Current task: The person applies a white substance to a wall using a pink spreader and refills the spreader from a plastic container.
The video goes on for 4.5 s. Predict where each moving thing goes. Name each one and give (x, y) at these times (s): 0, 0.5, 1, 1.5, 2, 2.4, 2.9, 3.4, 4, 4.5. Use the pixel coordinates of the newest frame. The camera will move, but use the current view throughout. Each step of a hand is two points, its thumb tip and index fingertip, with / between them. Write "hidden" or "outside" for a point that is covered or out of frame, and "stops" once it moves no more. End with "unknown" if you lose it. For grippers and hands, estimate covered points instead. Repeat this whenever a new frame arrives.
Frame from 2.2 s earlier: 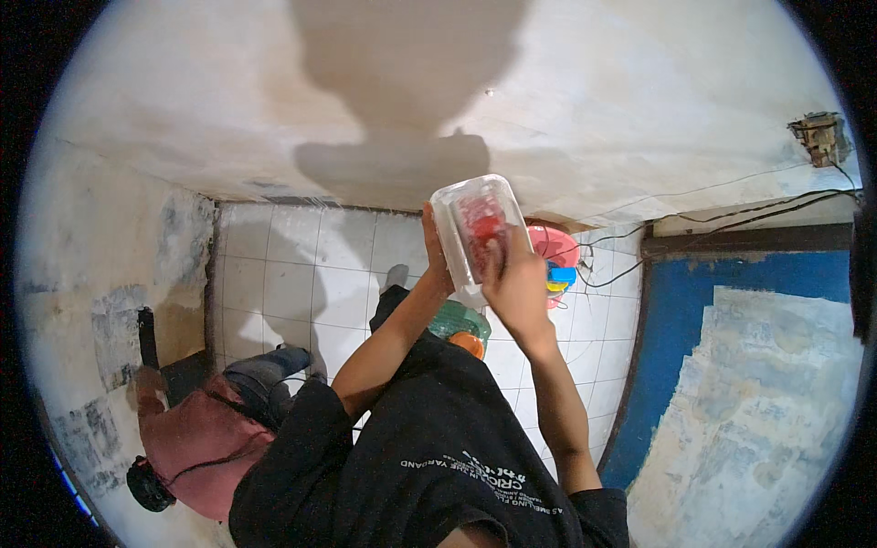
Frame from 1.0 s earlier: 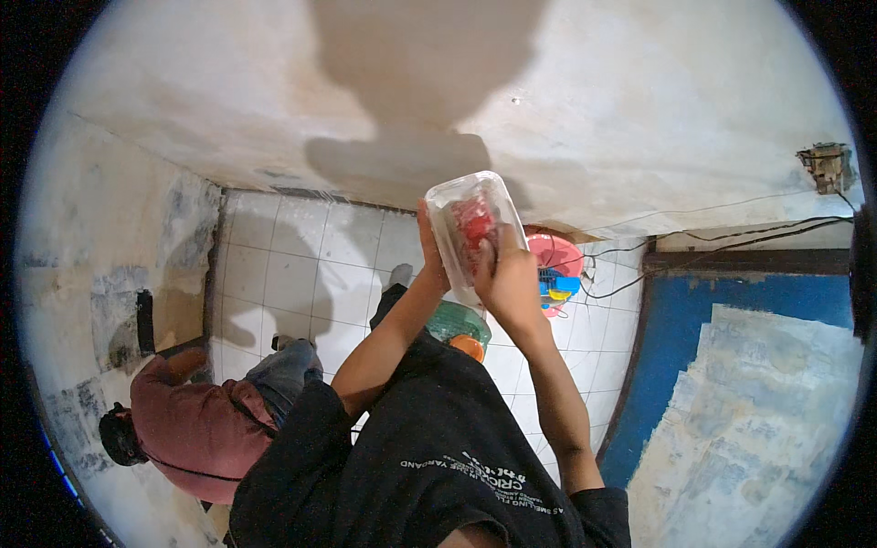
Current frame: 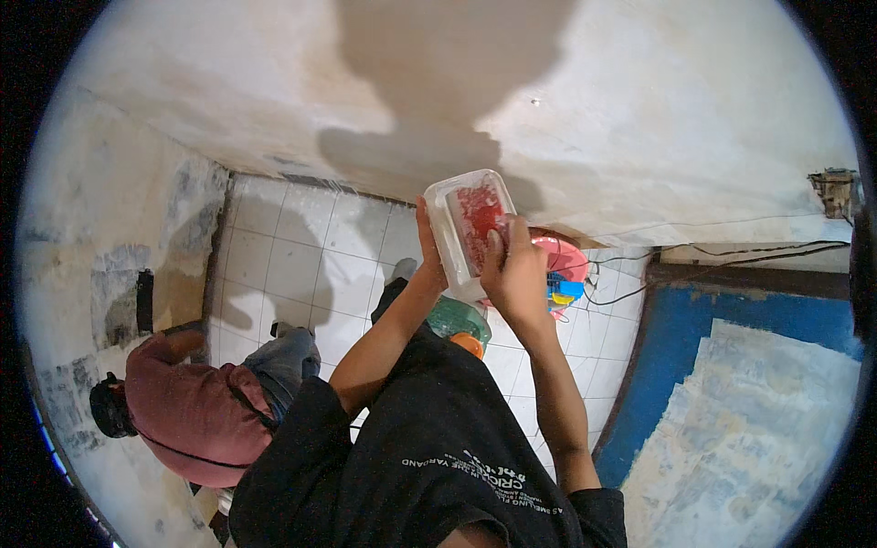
translucent white plastic container: (470, 234) (468, 230) (470, 232) (476, 237) (479, 237) (478, 240) (478, 245) (485, 251) (492, 254) (484, 250)
pink plastic spreader: (482, 222) (494, 217) (479, 223) (491, 232) (487, 228) (494, 235) (497, 236) (506, 244) (518, 254) (500, 250)
left hand: (413, 198)/(475, 189) (408, 197)/(477, 188) (410, 197)/(478, 189) (417, 199)/(487, 194) (418, 199)/(486, 193) (421, 201)/(486, 196) (422, 205)/(492, 199) (430, 209)/(498, 205) (438, 210)/(505, 211) (430, 208)/(494, 209)
right hand: (490, 239)/(495, 227) (498, 236)/(505, 225) (493, 239)/(499, 228) (502, 249)/(509, 240) (500, 245)/(506, 236) (499, 252)/(505, 239) (507, 252)/(513, 239) (514, 262)/(522, 254) (526, 268)/(534, 259) (508, 270)/(516, 260)

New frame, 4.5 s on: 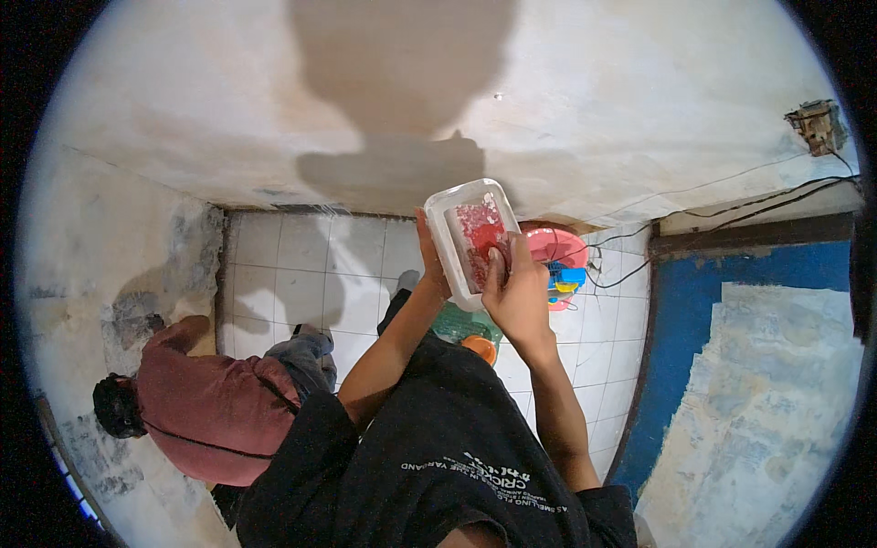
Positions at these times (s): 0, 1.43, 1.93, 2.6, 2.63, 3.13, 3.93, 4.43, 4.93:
translucent white plastic container: (471, 242) (497, 240) (501, 239) (503, 243) (501, 243) (506, 247) (512, 252) (504, 242) (499, 225)
pink plastic spreader: (482, 237) (517, 232) (515, 237) (510, 239) (508, 240) (510, 241) (519, 240) (515, 229) (522, 204)
left hand: (413, 210)/(475, 202) (445, 199)/(509, 197) (453, 196)/(518, 195) (453, 200)/(513, 201) (453, 201)/(513, 201) (457, 208)/(511, 213) (471, 208)/(527, 214) (461, 202)/(518, 209) (462, 178)/(511, 193)
right hand: (494, 256)/(500, 245) (531, 245)/(535, 238) (526, 247)/(533, 245) (521, 254)/(529, 248) (518, 255)/(527, 248) (517, 244)/(525, 238) (526, 246)/(533, 246) (523, 229)/(530, 229) (525, 212)/(534, 212)

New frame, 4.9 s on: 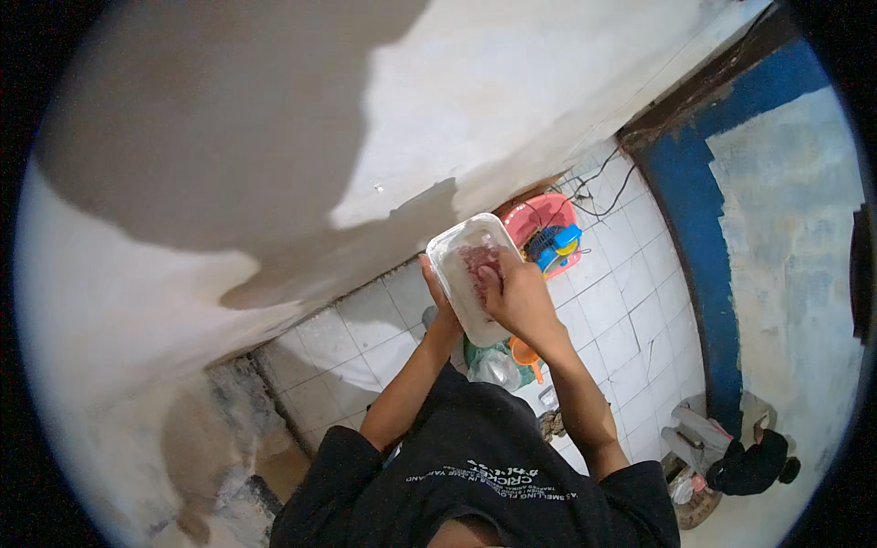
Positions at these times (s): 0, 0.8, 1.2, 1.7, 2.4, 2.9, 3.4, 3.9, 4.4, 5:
translucent white plastic container: (474, 278) (470, 280) (457, 279) (462, 287) (436, 292) (394, 300) (384, 307) (341, 328) (330, 328) (319, 343)
pink plastic spreader: (481, 267) (470, 270) (462, 268) (472, 272) (433, 289) (384, 296) (365, 316) (330, 325) (314, 338) (302, 347)
left hand: (414, 260)/(466, 239) (413, 255)/(471, 242) (399, 255)/(455, 238) (406, 255)/(460, 235) (376, 273)/(434, 247) (334, 299)/(385, 261) (329, 306)/(376, 273) (286, 321)/(332, 285) (280, 321)/(320, 291) (272, 343)/(305, 308)
right hand: (489, 275)/(497, 266) (478, 274)/(487, 272) (469, 272)/(476, 266) (477, 273)/(487, 271) (435, 286)/(445, 279) (386, 298)/(388, 285) (368, 314)/(376, 302) (327, 320)/(340, 315) (312, 335)/(319, 326) (300, 348)/(310, 344)

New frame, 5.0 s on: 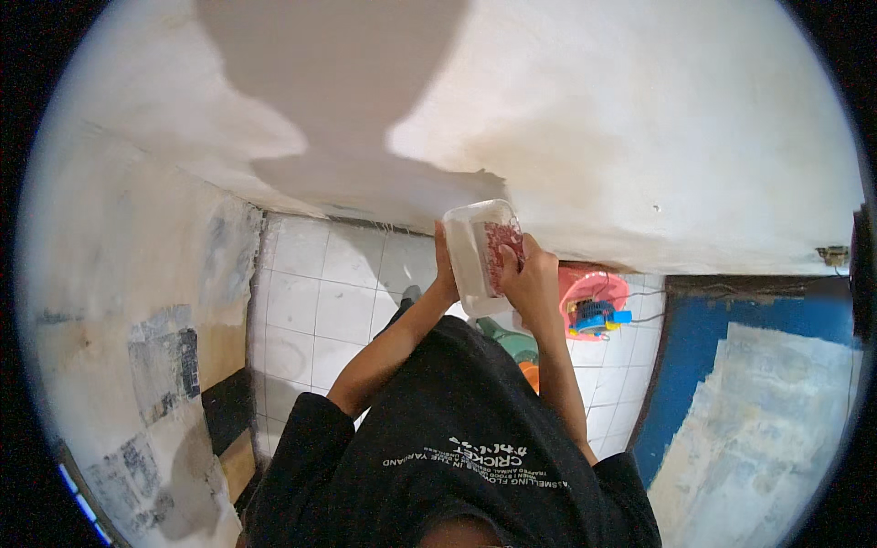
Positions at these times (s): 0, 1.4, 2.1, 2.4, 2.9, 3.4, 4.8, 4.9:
translucent white plastic container: (482, 258) (360, 253) (339, 226) (302, 237) (273, 261) (256, 270) (298, 230) (298, 230)
pink plastic spreader: (503, 251) (349, 251) (363, 227) (383, 218) (395, 181) (397, 181) (298, 208) (296, 218)
left hand: (430, 221)/(490, 219) (310, 220)/(373, 216) (301, 195)/(345, 191) (263, 217)/(297, 204) (231, 253)/(258, 232) (216, 262)/(247, 242) (256, 215)/(286, 189) (255, 215)/(295, 191)
right hand: (502, 250)/(513, 254) (351, 245)/(361, 242) (374, 233)/(373, 233) (400, 219)/(393, 208) (407, 182)/(399, 175) (412, 174)/(400, 169) (307, 219)/(312, 200) (305, 222)/(308, 204)

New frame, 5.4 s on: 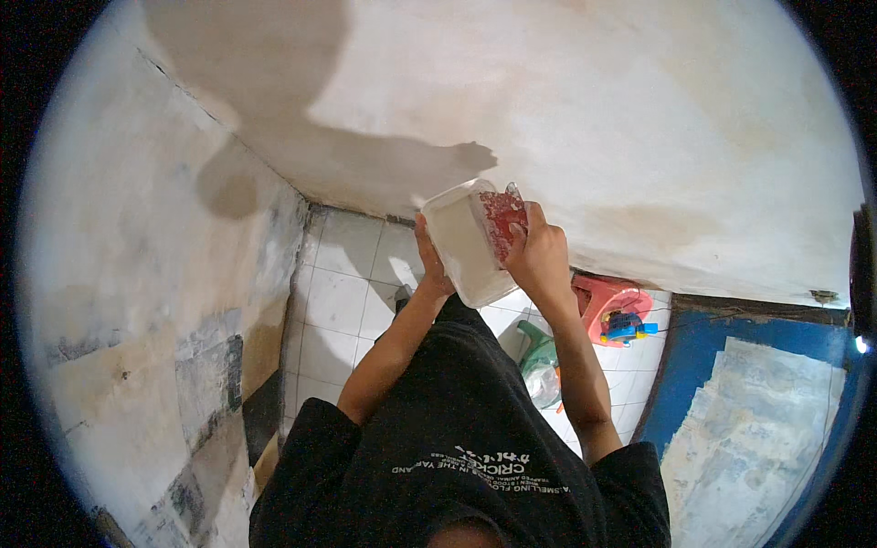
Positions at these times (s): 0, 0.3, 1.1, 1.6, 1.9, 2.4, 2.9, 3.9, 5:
pink plastic spreader: (502, 223) (481, 238) (470, 243) (464, 239) (469, 234) (472, 232) (477, 235) (497, 242) (515, 255)
right hand: (516, 230)/(519, 213) (499, 240)/(501, 223) (484, 252)/(488, 234) (479, 249)/(483, 224) (484, 243)/(487, 219) (486, 242)/(489, 219) (489, 243)/(495, 220) (510, 249)/(513, 236) (533, 258)/(530, 248)

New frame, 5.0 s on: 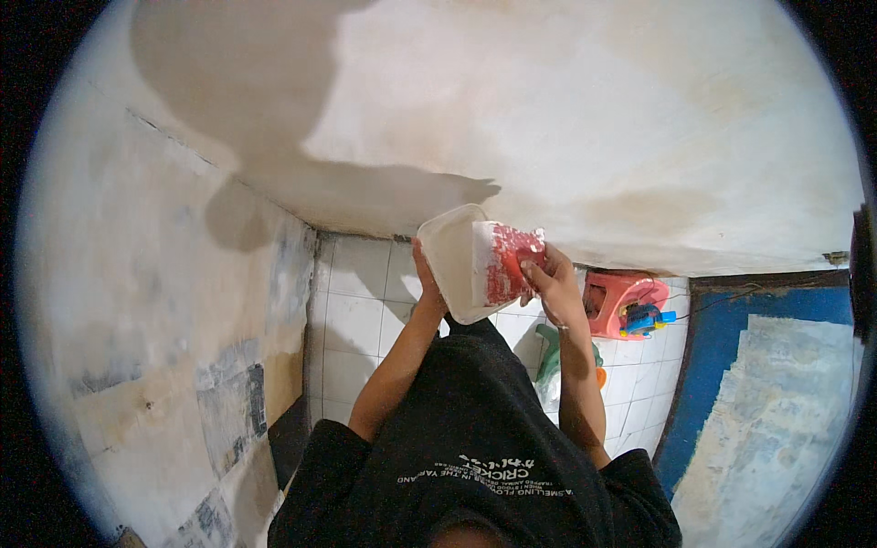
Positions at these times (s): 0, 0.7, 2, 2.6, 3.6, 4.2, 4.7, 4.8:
translucent white plastic container: (462, 263) (400, 276) (382, 291) (357, 314) (416, 296) (468, 309) (409, 325) (404, 320)
pink plastic spreader: (507, 263) (495, 215) (509, 204) (492, 206) (603, 199) (615, 210) (515, 266) (502, 252)
left hand: (411, 240)/(452, 224) (348, 268)/(379, 247) (327, 294)/(354, 261) (305, 319)/(329, 281) (362, 294)/(397, 257) (411, 308)/(443, 270) (358, 337)/(381, 296) (354, 330)/(383, 288)
right hand: (525, 263)/(522, 253) (504, 214)/(496, 207) (514, 202)/(507, 192) (501, 205)/(495, 196) (623, 199)/(613, 195) (621, 204)/(617, 199) (522, 264)/(517, 253) (503, 242)/(498, 237)

